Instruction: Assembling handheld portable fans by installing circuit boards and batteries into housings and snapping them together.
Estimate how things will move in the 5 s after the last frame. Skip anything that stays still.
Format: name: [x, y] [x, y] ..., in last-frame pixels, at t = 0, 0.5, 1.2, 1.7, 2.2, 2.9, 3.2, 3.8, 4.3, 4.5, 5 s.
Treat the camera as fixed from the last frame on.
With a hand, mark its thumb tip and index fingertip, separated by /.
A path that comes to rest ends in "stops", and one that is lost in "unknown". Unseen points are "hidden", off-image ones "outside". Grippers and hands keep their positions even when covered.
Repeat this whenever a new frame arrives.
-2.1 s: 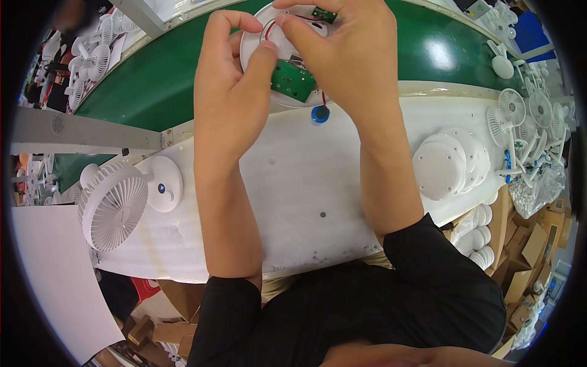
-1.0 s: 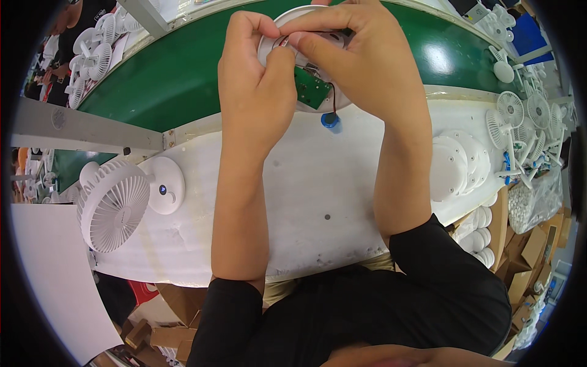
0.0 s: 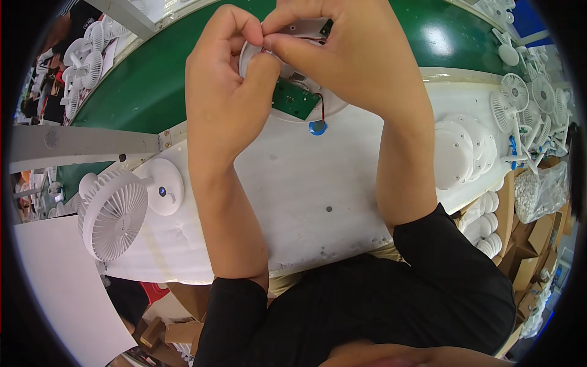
white portable fan: [295, 73] [301, 68] [303, 71] [331, 54] [363, 87] [404, 132] [395, 134] [376, 159] [178, 51] [179, 90] [234, 83]
blue cylindrical battery: [317, 127] [326, 122] [333, 129] [365, 117] [379, 115] [412, 110] [389, 111] [386, 144] [167, 48] [173, 84] [228, 75]
round white base cover: [447, 159] [447, 159] [447, 159] [447, 159] [447, 159] [447, 159] [447, 159] [447, 159] [447, 159] [447, 159] [434, 219]
left hand: [258, 60]/[265, 42] [263, 62]/[269, 42] [258, 55]/[251, 31] [279, 50]/[293, 36] [303, 119]/[320, 89] [335, 146]/[348, 94] [324, 154]/[335, 99] [304, 200]/[286, 139] [102, 95]/[114, 53] [116, 130]/[118, 84] [150, 140]/[127, 62]
right hand: [281, 42]/[274, 38] [289, 46]/[290, 42] [289, 38]/[295, 32] [388, 9]/[381, 8] [396, 68]/[382, 65] [452, 119]/[454, 86] [445, 115]/[443, 89] [429, 144]/[412, 106] [547, 175]/[536, 129] [485, 246]/[499, 223] [425, 262]/[431, 241]

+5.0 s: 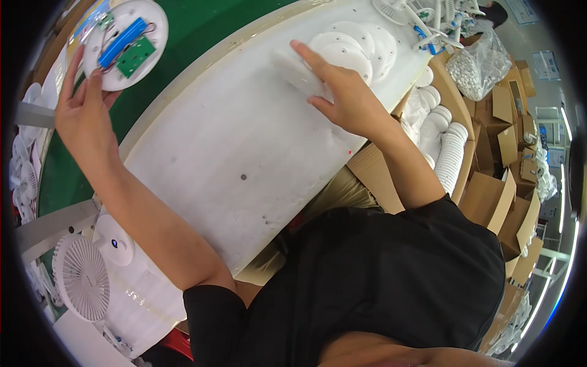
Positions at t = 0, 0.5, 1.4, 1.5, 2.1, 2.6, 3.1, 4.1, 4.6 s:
white portable fan: [125, 44] [153, 48] [192, 51] [192, 54] [183, 26] [172, 32] [168, 51] [217, 68] [238, 94]
blue cylindrical battery: [122, 42] [150, 43] hidden hidden hidden hidden hidden hidden hidden
round white base cover: [299, 72] [263, 79] [218, 43] [217, 47] [217, 70] [219, 84] [228, 95] [279, 102] [284, 136]
left hand: [98, 74]/[88, 53] [121, 72]/[104, 50] [165, 80]/[148, 53] [165, 83]/[153, 56] [170, 71]/[147, 44] [174, 95]/[139, 56] [95, 118]/[165, 47] [92, 136]/[138, 70] [75, 155]/[114, 99]
right hand: [315, 103]/[296, 79] [284, 81]/[259, 59] [206, 30]/[205, 0] [204, 35]/[202, 6] [220, 56]/outside [228, 71]/outside [242, 49]/outside [268, 139]/[208, 41] [268, 153]/[238, 101]

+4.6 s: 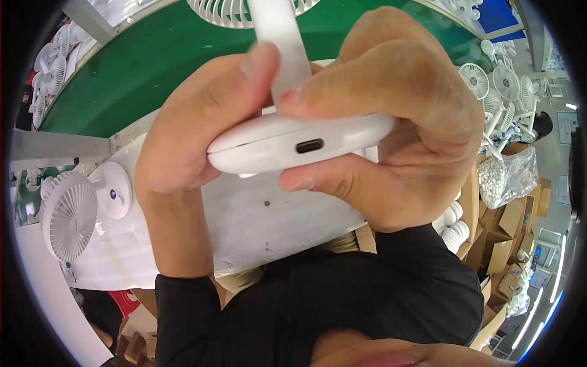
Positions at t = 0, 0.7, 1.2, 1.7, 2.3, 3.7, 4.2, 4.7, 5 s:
white portable fan: [293, 115] [250, 108] [260, 93] [199, 102] [222, 119] [268, 81] [278, 78] [220, 78] [275, 30]
round white base cover: [298, 158] [233, 183] [205, 170] [149, 137] [182, 181] [197, 239] [183, 240] [184, 157] [264, 49]
left hand: [117, 75]/[178, 49] [92, 104]/[155, 91] [78, 153]/[152, 98] [54, 100]/[117, 66] [34, 151]/[134, 120] [57, 249]/[161, 170] [40, 272]/[166, 103] [88, 97]/[140, 80] [174, 38]/[190, 20]
right hand: [293, 178]/[297, 126] [232, 167]/[218, 150] [221, 153]/[192, 76] [175, 139]/[158, 67] [201, 184]/[166, 83] [230, 236]/[166, 34] [222, 234]/[172, 32] [223, 181]/[158, 97] [279, 73]/[275, 33]

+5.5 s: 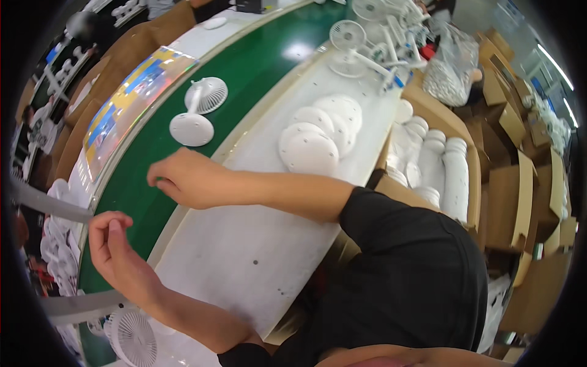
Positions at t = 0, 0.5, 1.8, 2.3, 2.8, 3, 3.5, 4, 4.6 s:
white portable fan: [365, 62] [361, 65] [255, 67] [246, 84] [232, 95] [227, 98] [224, 104] [219, 115] [215, 121]
blue cylindrical battery: [397, 81] hidden [292, 91] [289, 90] [268, 102] [268, 95] [260, 105] [253, 118] [245, 133]
left hand: [114, 222]/[120, 219] [128, 184]/[135, 182] [257, 74]/[231, 54] [246, 96]/[243, 94] [207, 105]/[207, 92] [202, 111]/[189, 91] [198, 117]/[185, 93] [189, 128]/[180, 110] [189, 129]/[181, 110]
right hand: [168, 181]/[157, 182] [377, 68]/[371, 51] [262, 56]/[252, 46] [253, 66]/[233, 63] [222, 79]/[209, 81] [215, 86]/[202, 87] [207, 102]/[196, 101] [206, 100]/[201, 97] [199, 114]/[190, 113]

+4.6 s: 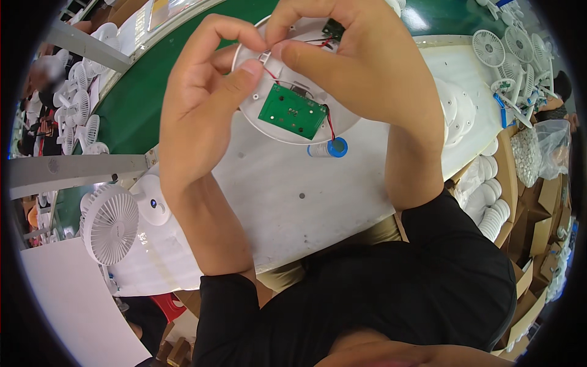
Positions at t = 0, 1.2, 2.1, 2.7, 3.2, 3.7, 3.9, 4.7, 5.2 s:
white portable fan: [295, 83] [252, 35] [206, 68] [231, 40] [235, 37] [246, 60] [243, 62] [192, 114] [155, 191]
blue cylindrical battery: [328, 149] [266, 49] [198, 65] [230, 32] [218, 46] hidden hidden hidden hidden
round white base cover: [472, 112] [472, 112] [472, 112] [396, 126] [268, 41] [246, 60] [240, 63] [211, 180] [162, 267]
left hand: [257, 71]/[256, 44] [213, 51]/[218, 32] [174, 82]/[173, 70] [194, 55]/[190, 25] [211, 58]/[200, 27] [212, 77]/[204, 49] [209, 81]/[202, 53] [214, 202]/[151, 121] [78, 200]/[123, 186]
right hand: [280, 57]/[267, 52] [294, 46]/[272, 27] [218, 51]/[223, 43] [410, 143]/[431, 125] [290, 18]/outside [266, 27]/[262, 8] [262, 33]/[258, 12] [234, 206]/[201, 70] [191, 249]/[152, 230]

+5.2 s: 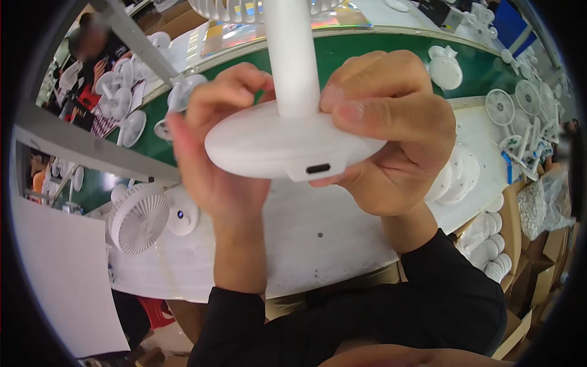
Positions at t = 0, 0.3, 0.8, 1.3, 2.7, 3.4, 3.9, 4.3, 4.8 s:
white portable fan: [297, 110] [270, 123] [318, 125] [347, 103] [383, 90] [378, 90] [372, 84] [352, 56] [378, 55]
round white base cover: [293, 163] [242, 152] [244, 152] [262, 146] [300, 142] [314, 150] [313, 129] [344, 63] [356, 68]
white portable fan: hidden hidden hidden hidden hidden [287, 56] [287, 56] [287, 56] [299, 80]
left hand: [167, 113]/[241, 112] [136, 112]/[180, 113] [130, 109]/[185, 83] [177, 84]/[248, 79] [194, 82]/[294, 92] [208, 133]/[298, 77] [233, 69]/[277, 68] [212, 89]/[210, 70] [247, 87]/[251, 75]
right hand: [298, 177]/[309, 120] [263, 179]/[232, 117] [271, 158]/[236, 97] [286, 163]/[240, 92] [329, 201]/[281, 57] [326, 207]/[306, 45] [316, 167]/[276, 66] [354, 71]/[352, 48] [336, 73]/[329, 43]

